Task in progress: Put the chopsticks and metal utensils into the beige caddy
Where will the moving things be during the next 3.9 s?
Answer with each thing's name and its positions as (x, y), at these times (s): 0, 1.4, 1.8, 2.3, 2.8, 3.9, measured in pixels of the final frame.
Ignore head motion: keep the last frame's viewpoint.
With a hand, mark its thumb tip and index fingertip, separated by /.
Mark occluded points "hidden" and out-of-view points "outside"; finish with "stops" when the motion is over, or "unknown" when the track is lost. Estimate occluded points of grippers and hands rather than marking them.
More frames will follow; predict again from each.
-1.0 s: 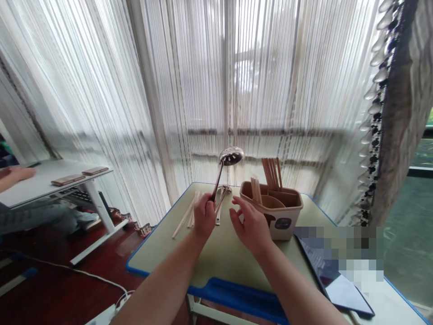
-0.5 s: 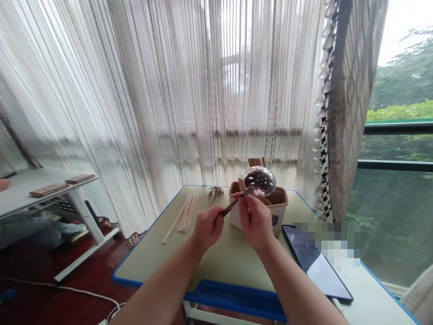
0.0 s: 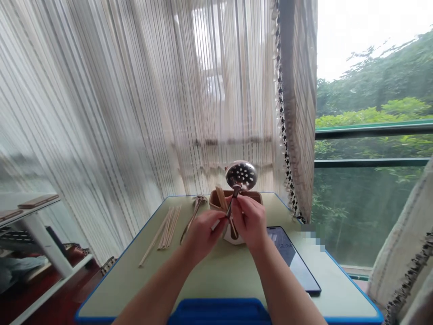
slotted metal ladle: (235, 195) (323, 183) (284, 175) (278, 178) (272, 184) (268, 194)
left hand: (225, 222)/(227, 220) (273, 206)/(273, 194) (264, 199)/(264, 197) (261, 201)/(263, 202) stops
right hand: (234, 204)/(228, 204) (304, 189)/(305, 180) (278, 182)/(278, 177) (273, 181)/(271, 177) (271, 182)/(266, 182) (263, 193)/(261, 190)

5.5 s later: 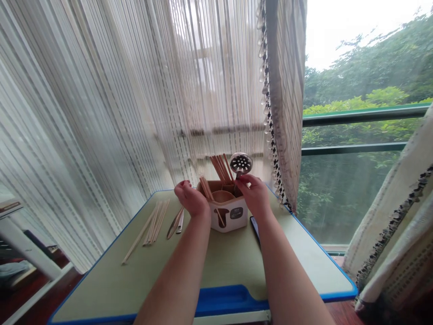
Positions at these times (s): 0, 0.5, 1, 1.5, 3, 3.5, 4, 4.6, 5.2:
slotted metal ladle: (239, 179) (236, 178) (228, 179) (229, 179) (221, 178) stops
slotted metal ladle: (177, 218) (177, 218) (177, 218) (177, 218) (177, 218) (177, 218) (177, 218) (172, 208) (174, 206)
right hand: (239, 181)/(239, 178) (241, 179)/(239, 174) (232, 177)/(229, 177) (234, 181)/(230, 177) (233, 187)/(229, 183) (231, 186)/(229, 179) (183, 232)/(178, 225) (187, 235)/(182, 227) (188, 234)/(183, 230)

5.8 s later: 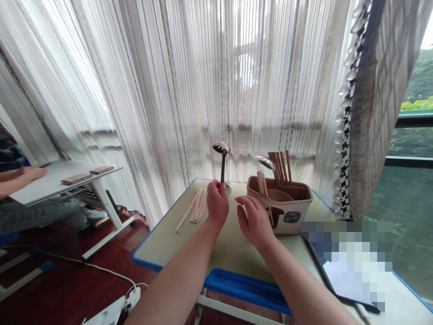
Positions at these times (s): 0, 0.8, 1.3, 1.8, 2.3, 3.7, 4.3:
slotted metal ladle: (223, 168) (265, 186) (280, 182) (268, 176) (263, 172) (315, 155) (279, 170)
left hand: (221, 184)/(222, 186) (249, 205)/(249, 203) (257, 210)/(260, 205) (256, 211)/(252, 216) (256, 208)/(252, 213) (258, 204)/(264, 189) (259, 205)/(264, 188)
right hand: (241, 209)/(235, 200) (266, 193)/(267, 189) (278, 187)/(280, 183) (265, 189)/(270, 180) (261, 185)/(263, 174) (305, 164)/(307, 166) (284, 175)/(281, 176)

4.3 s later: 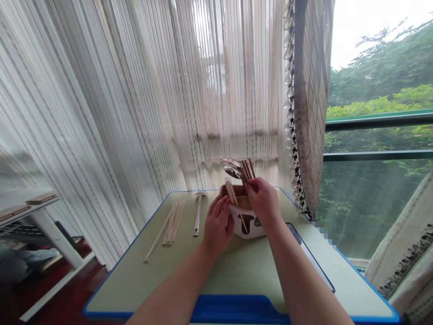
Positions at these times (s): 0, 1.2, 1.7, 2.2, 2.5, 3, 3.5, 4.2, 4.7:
slotted metal ladle: (198, 212) (198, 212) (198, 212) (198, 212) (198, 208) (198, 205) (199, 194) (199, 189) (219, 197)
left hand: (229, 216)/(232, 199) (227, 213)/(222, 197) (185, 198)/(183, 195) (191, 208)/(187, 204) (200, 212)/(196, 214) (200, 210)/(196, 216) (199, 203)/(199, 208) (199, 205)/(202, 207) (215, 215)/(217, 215)
right hand: (248, 184)/(247, 185) (246, 188)/(244, 189) (224, 212)/(221, 203) (207, 235)/(201, 231) (208, 231)/(202, 222) (204, 228)/(199, 226) (205, 221)/(201, 217) (212, 212)/(211, 201) (219, 200)/(218, 199)

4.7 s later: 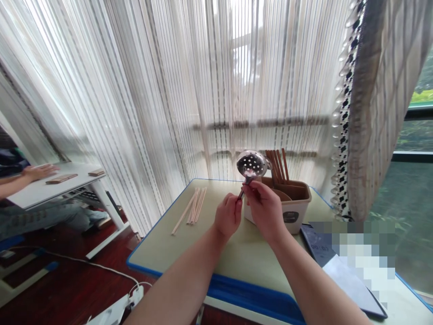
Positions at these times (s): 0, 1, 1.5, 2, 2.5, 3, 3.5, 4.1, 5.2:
slotted metal ladle: (245, 186) (257, 172) (257, 177) (258, 178) (270, 174) (328, 161) (319, 164) (279, 169) (270, 175)
left hand: (239, 203)/(241, 204) (247, 200)/(246, 205) (253, 208)/(250, 216) (255, 211)/(253, 213) (243, 201)/(244, 188) (241, 200)/(248, 195) (245, 206)/(251, 198) (247, 205)/(250, 197) (253, 208)/(253, 203)
right hand: (246, 188)/(245, 186) (254, 176)/(253, 170) (254, 185)/(251, 172) (256, 184)/(253, 174) (268, 180)/(266, 167) (311, 172)/(321, 152) (315, 169)/(317, 154) (283, 175)/(280, 164) (277, 184)/(271, 177)

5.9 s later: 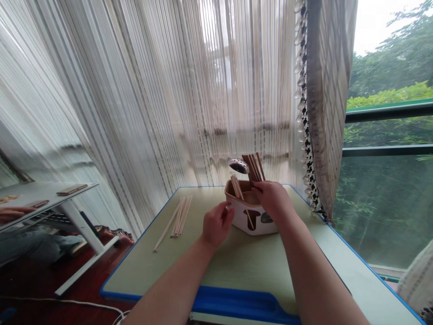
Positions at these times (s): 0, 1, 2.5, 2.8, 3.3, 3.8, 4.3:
left hand: (232, 210)/(232, 206) (230, 209)/(224, 192) (184, 194)/(189, 198) (184, 201)/(181, 201) (185, 213)/(186, 214) stops
right hand: (254, 188)/(251, 185) (272, 183)/(269, 175) (206, 221)/(200, 207) (199, 228)/(195, 214) (199, 234)/(198, 215) (199, 230)/(199, 212) (198, 234)/(199, 215)

